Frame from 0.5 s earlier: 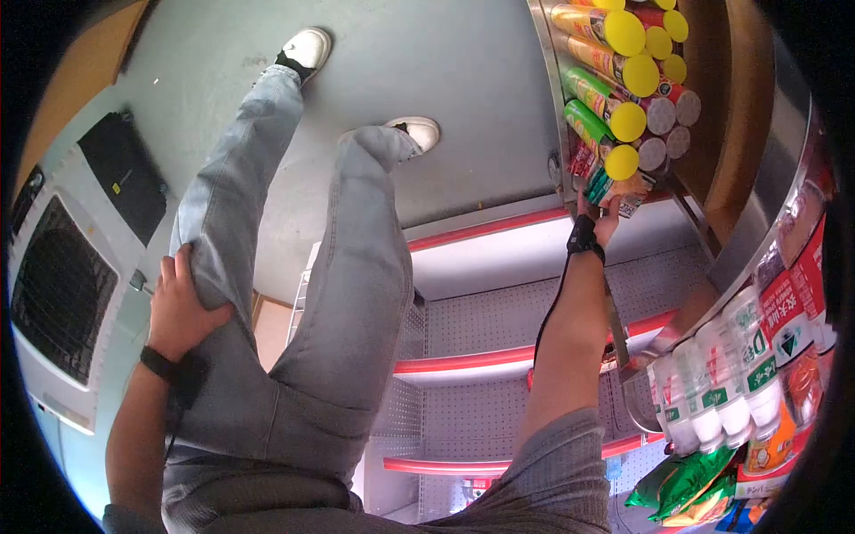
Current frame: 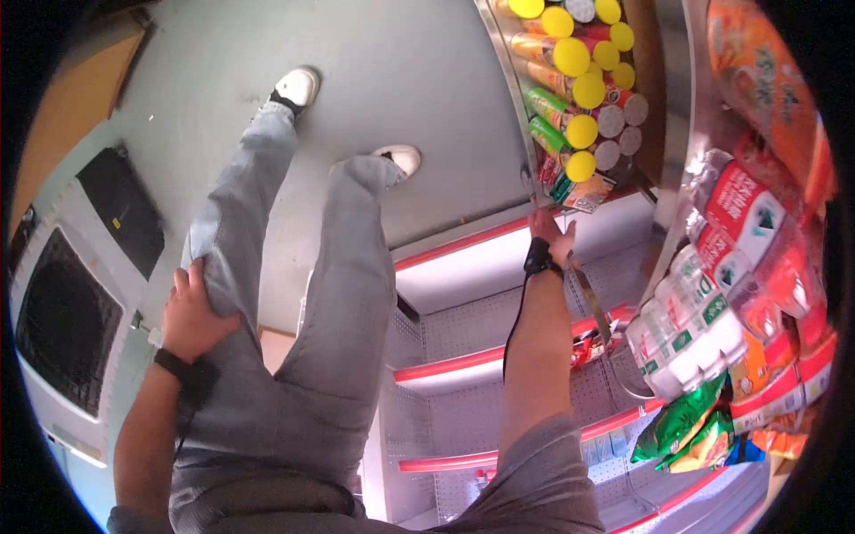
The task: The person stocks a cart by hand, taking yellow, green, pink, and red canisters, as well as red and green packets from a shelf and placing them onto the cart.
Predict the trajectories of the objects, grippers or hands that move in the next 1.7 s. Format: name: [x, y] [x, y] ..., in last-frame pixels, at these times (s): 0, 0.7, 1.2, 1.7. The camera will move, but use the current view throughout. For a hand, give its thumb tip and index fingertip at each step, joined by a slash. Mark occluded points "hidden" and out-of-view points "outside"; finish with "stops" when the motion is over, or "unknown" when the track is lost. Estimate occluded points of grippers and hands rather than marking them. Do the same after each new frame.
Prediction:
left hand: [233, 318]/[197, 259] [134, 265]/[142, 232] unknown
right hand: [575, 220]/[551, 211] [427, 413]/[410, 389] unknown

